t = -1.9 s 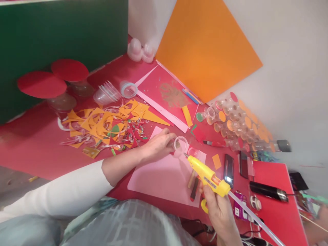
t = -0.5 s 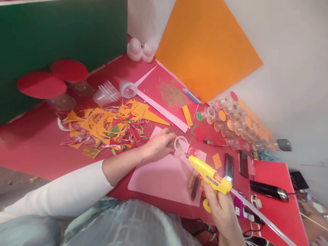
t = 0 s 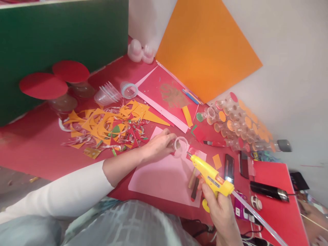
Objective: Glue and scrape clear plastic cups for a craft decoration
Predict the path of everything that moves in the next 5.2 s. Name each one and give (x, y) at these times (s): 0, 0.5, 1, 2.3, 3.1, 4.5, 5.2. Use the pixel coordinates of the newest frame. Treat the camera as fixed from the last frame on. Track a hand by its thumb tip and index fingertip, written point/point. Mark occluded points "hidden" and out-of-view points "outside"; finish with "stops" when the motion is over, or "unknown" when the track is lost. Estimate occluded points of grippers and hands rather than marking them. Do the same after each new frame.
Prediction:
yellow hot glue gun: (211, 176) (210, 177) (209, 178) (215, 178) (223, 181) (222, 180) (222, 185)
left hand: (173, 149)/(176, 146) (173, 149)/(175, 147) (172, 151)/(176, 147) (168, 150)/(165, 144) (225, 214)/(222, 195) (224, 208)/(217, 200) (224, 229)/(211, 209)
right hand: (204, 182)/(198, 186) (201, 182)/(196, 186) (201, 186)/(197, 187) (208, 183)/(201, 180) (223, 195)/(213, 184) (252, 211)/(251, 211) (208, 191)/(203, 186)

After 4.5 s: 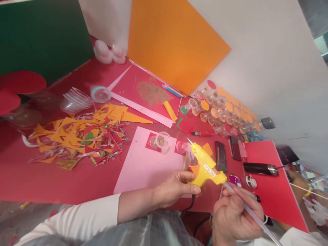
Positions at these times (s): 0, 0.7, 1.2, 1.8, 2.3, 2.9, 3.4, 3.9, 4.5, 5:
yellow hot glue gun: (205, 167) (208, 172) (193, 171) (192, 168) (194, 168) stops
left hand: (205, 194)/(204, 187) (206, 215)/(200, 197) (147, 146)/(148, 137) (159, 150)/(161, 138) (159, 147)/(159, 143) stops
right hand: (233, 192)/(234, 192) (195, 181)/(191, 177) (186, 182)/(182, 175) (186, 176)/(182, 177) (188, 174)/(183, 177) (187, 175)/(183, 178) (188, 173)/(184, 178) (187, 172)/(184, 177) (189, 172)/(186, 176) (189, 174)/(186, 179)

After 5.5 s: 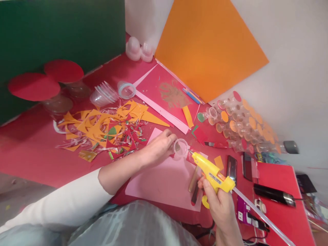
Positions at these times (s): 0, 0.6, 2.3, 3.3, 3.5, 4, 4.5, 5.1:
yellow hot glue gun: (211, 173) (207, 163) (193, 165) (199, 182) (202, 184) (201, 184) (255, 190) (235, 177)
right hand: (205, 179)/(198, 187) (201, 170)/(197, 180) (194, 174)/(192, 181) (195, 189)/(195, 193) (196, 192)/(196, 195) (196, 190)/(195, 193) (243, 193)/(229, 188) (231, 177)/(222, 177)

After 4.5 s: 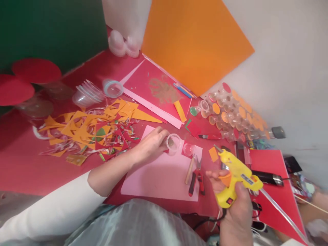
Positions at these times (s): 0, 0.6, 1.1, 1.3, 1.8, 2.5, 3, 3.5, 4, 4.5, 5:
yellow hot glue gun: (237, 175) (226, 166) (221, 165) (220, 172) stops
clear plastic cup with red base: (173, 143) (174, 144) (173, 144) (173, 144) (173, 150) (171, 148) stops
red square card: (195, 128) (195, 128) (195, 128) (195, 128) (195, 128) (197, 126) (217, 138) (197, 146) (175, 152) stops
left hand: (168, 147)/(168, 143) (167, 146)/(167, 145) (166, 146)/(166, 146) (165, 146)/(166, 146) (162, 151)/(169, 148) (160, 147)/(166, 143) (175, 131)/(173, 126) (193, 136)/(183, 136) (172, 140)/(172, 141) (170, 139)/(170, 139) (172, 129)/(169, 123)
right hand: (234, 180)/(222, 176) (224, 166)/(216, 168) (223, 174)/(219, 173) (223, 177)/(220, 177) (203, 144)/(205, 139) (196, 133)/(199, 126) (224, 148)/(208, 142) (201, 158)/(197, 164) (177, 161)/(172, 173) (174, 159)/(170, 172) (191, 166)/(188, 165)

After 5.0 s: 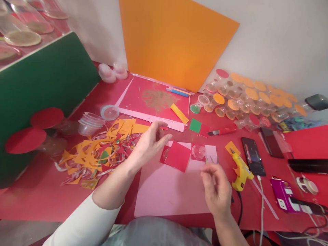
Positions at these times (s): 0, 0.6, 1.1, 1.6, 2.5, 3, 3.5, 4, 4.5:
red square card: (178, 156) (172, 160) (171, 161) (170, 160) (170, 160) (176, 147) (186, 157) (179, 146) (177, 149)
left hand: (170, 135)/(167, 129) (166, 130)/(164, 127) (166, 130)/(164, 127) (166, 132)/(164, 128) (165, 156)/(169, 155) (174, 154)/(176, 150) (188, 161)/(189, 147) (156, 132)/(162, 123) (176, 141)/(178, 133)
right hand: (200, 172)/(198, 171) (162, 177)/(168, 147) (162, 176)/(168, 146) (163, 178)/(169, 147) (162, 175)/(167, 149) (206, 166)/(215, 147) unknown

